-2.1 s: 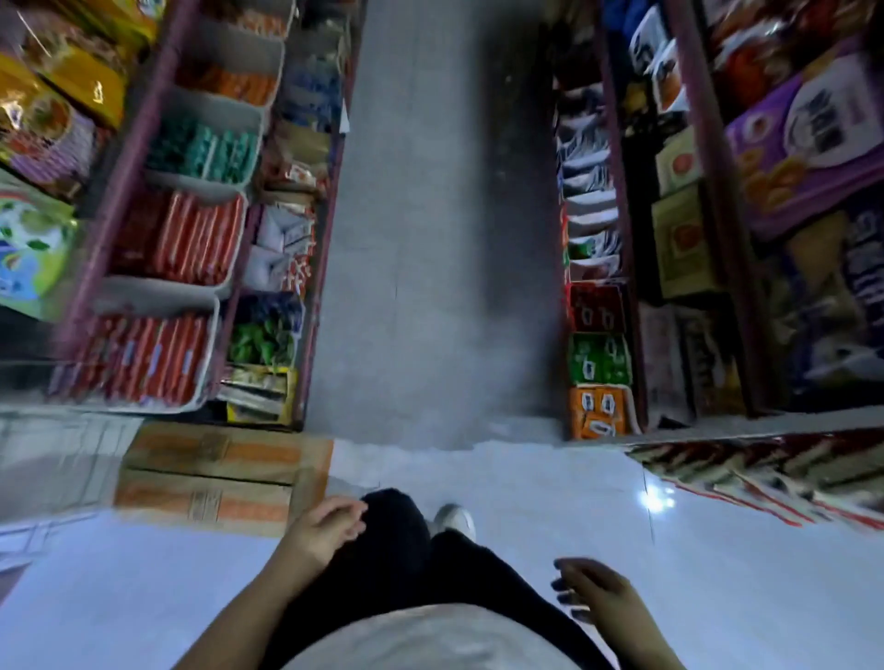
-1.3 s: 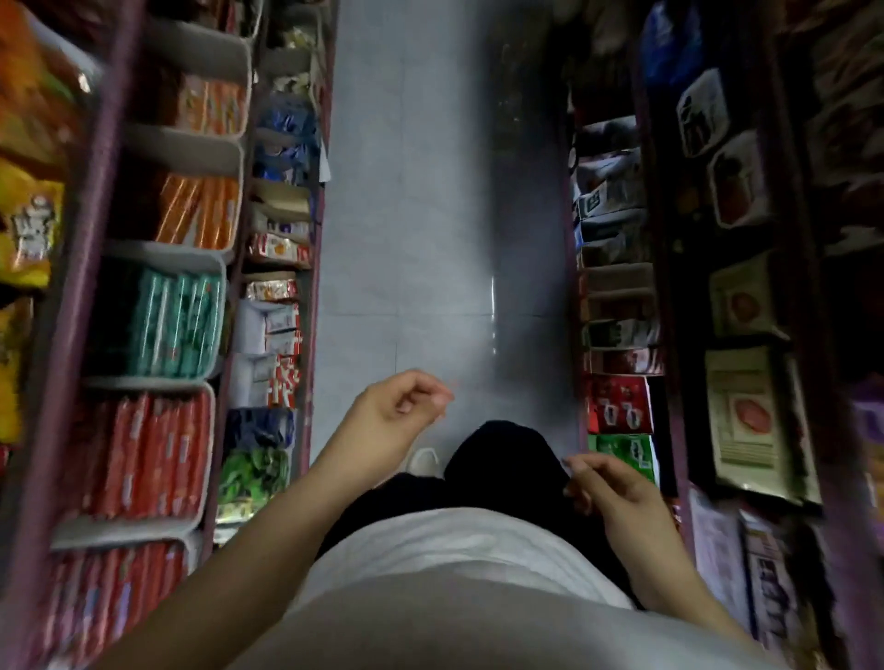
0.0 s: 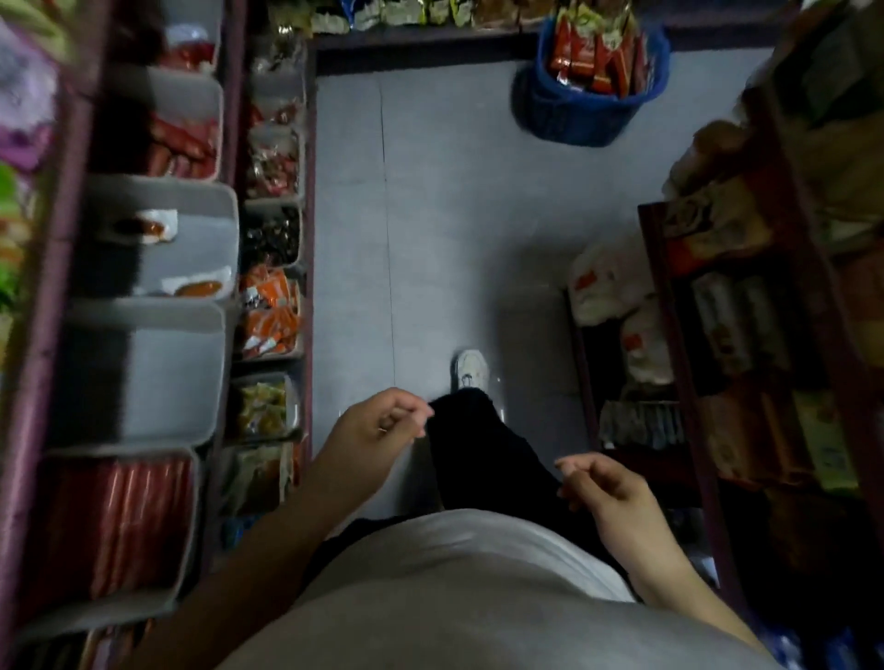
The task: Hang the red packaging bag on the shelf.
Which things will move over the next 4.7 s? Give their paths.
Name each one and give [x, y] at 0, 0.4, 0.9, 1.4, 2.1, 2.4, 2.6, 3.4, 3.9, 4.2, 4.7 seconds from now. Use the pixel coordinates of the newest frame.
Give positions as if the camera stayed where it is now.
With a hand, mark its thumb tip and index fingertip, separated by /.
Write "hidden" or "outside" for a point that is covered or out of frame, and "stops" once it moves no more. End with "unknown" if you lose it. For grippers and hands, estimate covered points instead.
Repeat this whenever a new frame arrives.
red crown-top snack bag: hidden [584, 53] [584, 53] [584, 53] [584, 53] [584, 53] [589, 47] [585, 4] outside outside outside
red crown-top snack bag: hidden [608, 55] [608, 55] [608, 55] [608, 55] [609, 54] [615, 29] [609, 19] outside outside outside
left hand: [417, 416]/[434, 420] [385, 151]/[396, 141] outside outside [596, 44]/[598, 39] [619, 34]/[620, 33] [591, 26]/[599, 17] outside outside outside outside
right hand: [563, 467]/[552, 472] [542, 96]/[534, 87] outside outside [614, 45]/[626, 58] [617, 53]/[619, 57] [608, 30]/[608, 39] outside/[617, 1] outside outside outside

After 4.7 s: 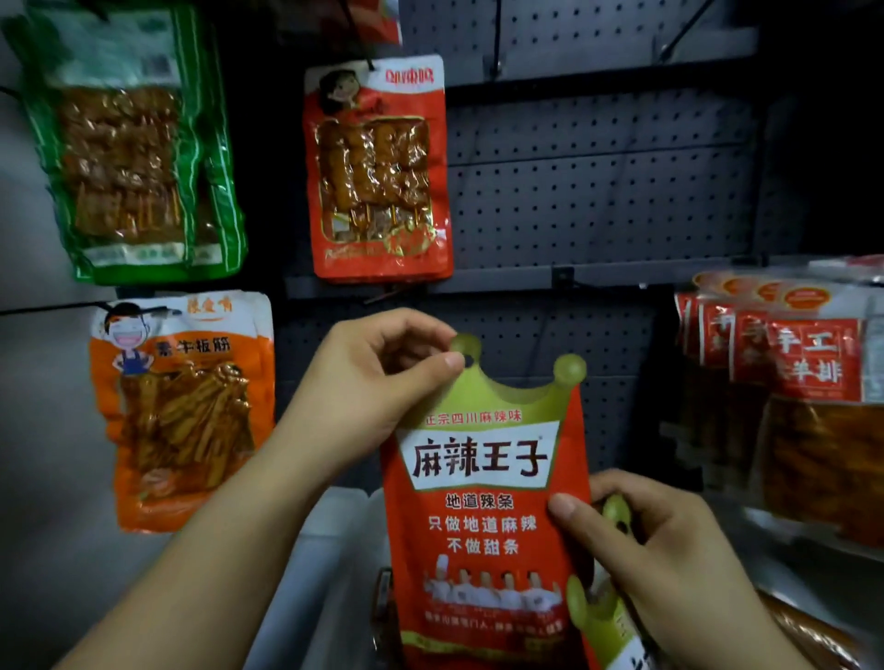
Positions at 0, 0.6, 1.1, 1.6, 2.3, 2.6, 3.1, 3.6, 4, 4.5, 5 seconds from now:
red crown-top snack bag: [486, 514] [345, 427] [320, 414] [385, 392] [367, 348] [367, 348] [367, 348] [367, 348] [367, 348] hidden hidden
red crown-top snack bag: [615, 622] [447, 503] [406, 488] [457, 471] [449, 463] [387, 466] [274, 437] [295, 427] [357, 392] [407, 365] [406, 361]
left hand: [463, 358]/[468, 346] [363, 272]/[364, 278] [355, 275]/[353, 287] [389, 282]/[391, 289] [372, 287]/[371, 274] [418, 416]/[422, 402] [305, 387]/[319, 379] [305, 344]/[322, 338] [358, 362]/[359, 357] [386, 334]/[376, 345] [390, 371]/[368, 362]
right hand: [558, 518]/[545, 512] [431, 411]/[435, 428] [416, 424]/[421, 448] [445, 380]/[452, 409] [448, 343]/[490, 395] [396, 322]/[432, 373] [371, 323]/[362, 330] [357, 271]/[362, 299] [393, 281]/[405, 290] [453, 333]/[459, 350] [451, 364]/[460, 374]

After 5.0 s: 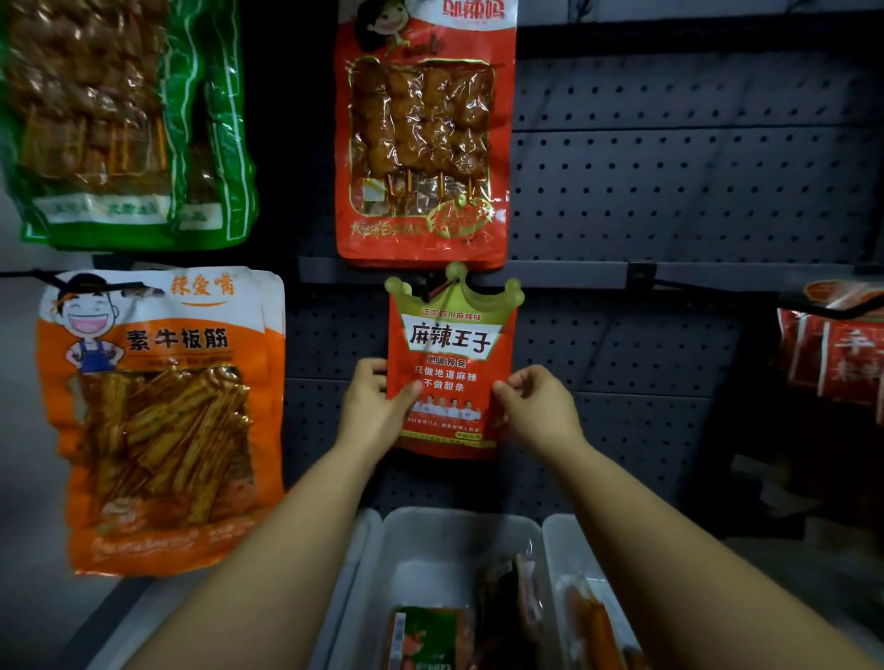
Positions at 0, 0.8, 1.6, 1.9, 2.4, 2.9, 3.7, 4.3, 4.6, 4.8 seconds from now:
red crown-top snack bag: [449, 370] hidden hidden hidden hidden [440, 335] stops
red crown-top snack bag with green stripe: hidden hidden hidden hidden outside [510, 596] [374, 507] [411, 449] [423, 431] [442, 391]
red crown-top snack bag: hidden hidden hidden hidden hidden outside [487, 666] [501, 621] [489, 584] [497, 545]
left hand: [421, 378]/[394, 364] outside unknown

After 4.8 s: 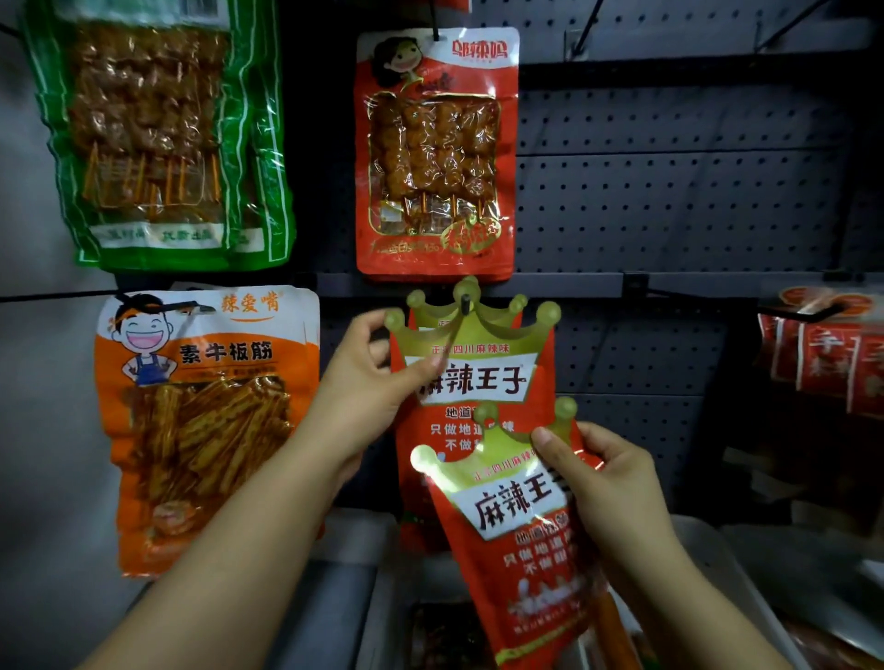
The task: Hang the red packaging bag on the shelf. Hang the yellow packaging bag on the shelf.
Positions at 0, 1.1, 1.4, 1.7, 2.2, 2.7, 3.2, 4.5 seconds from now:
red crown-top snack bag with green stripe: [470, 394] [478, 343] [478, 343] [478, 343] [478, 343] hidden hidden hidden
red crown-top snack bag: [522, 532] [514, 509] [467, 531] [477, 504] [483, 500] [474, 423] [468, 385] hidden
left hand: [441, 354]/[416, 314] [487, 380]/[485, 372] [439, 342]/[446, 343] [452, 289]/[461, 290] [453, 287]/[468, 299] [436, 378]/[422, 359] [429, 367]/[417, 369] outside
right hand: [532, 434]/[528, 443] [552, 416]/[547, 436] [525, 488]/[509, 472] [546, 468]/[527, 452] [544, 457]/[524, 444] [521, 396]/[511, 411] [502, 378]/[517, 410] unknown

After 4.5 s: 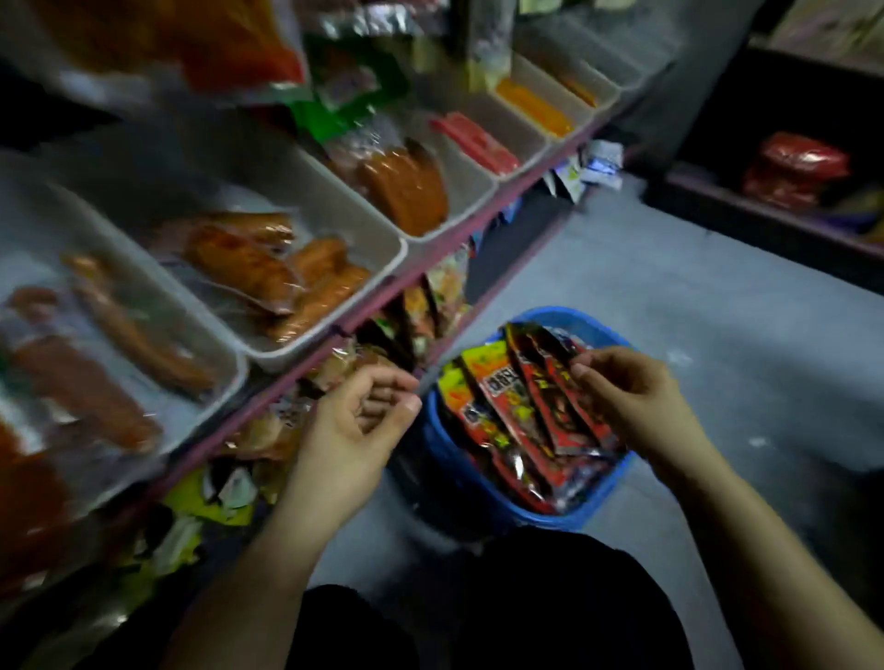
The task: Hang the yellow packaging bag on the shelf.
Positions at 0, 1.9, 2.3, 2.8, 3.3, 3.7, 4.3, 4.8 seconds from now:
red crown-top snack bag with green stripe: hidden [451, 417] [449, 414] [404, 326] hidden hidden hidden hidden
yellow-top snack bag: [569, 384] [548, 378] [545, 407] [557, 354] outside hidden hidden hidden
left hand: [416, 401]/[420, 394] [436, 384]/[432, 376] [429, 378]/[436, 378] [371, 284]/[381, 272] unknown
right hand: [567, 369]/[566, 375] [527, 361]/[538, 377] [511, 371]/[527, 351] [524, 282]/[517, 294] unknown

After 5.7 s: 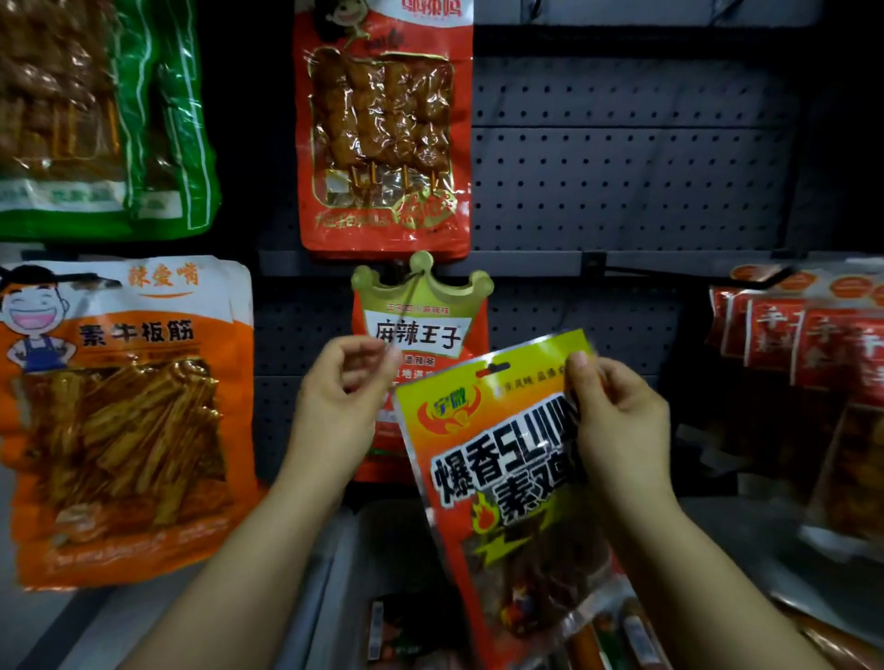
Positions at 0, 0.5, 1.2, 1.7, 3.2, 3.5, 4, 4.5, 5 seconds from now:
yellow-top snack bag: [508, 490] [785, 496] [777, 453] [643, 399] [680, 454] hidden hidden hidden hidden
left hand: [401, 348]/[385, 344] [656, 347]/[667, 332] [679, 306]/[691, 297] [566, 325]/[566, 325] outside outside outside outside outside
right hand: [578, 353]/[561, 384] [881, 346]/[848, 398] [825, 287]/[801, 313] [677, 322]/[669, 345] outside unknown

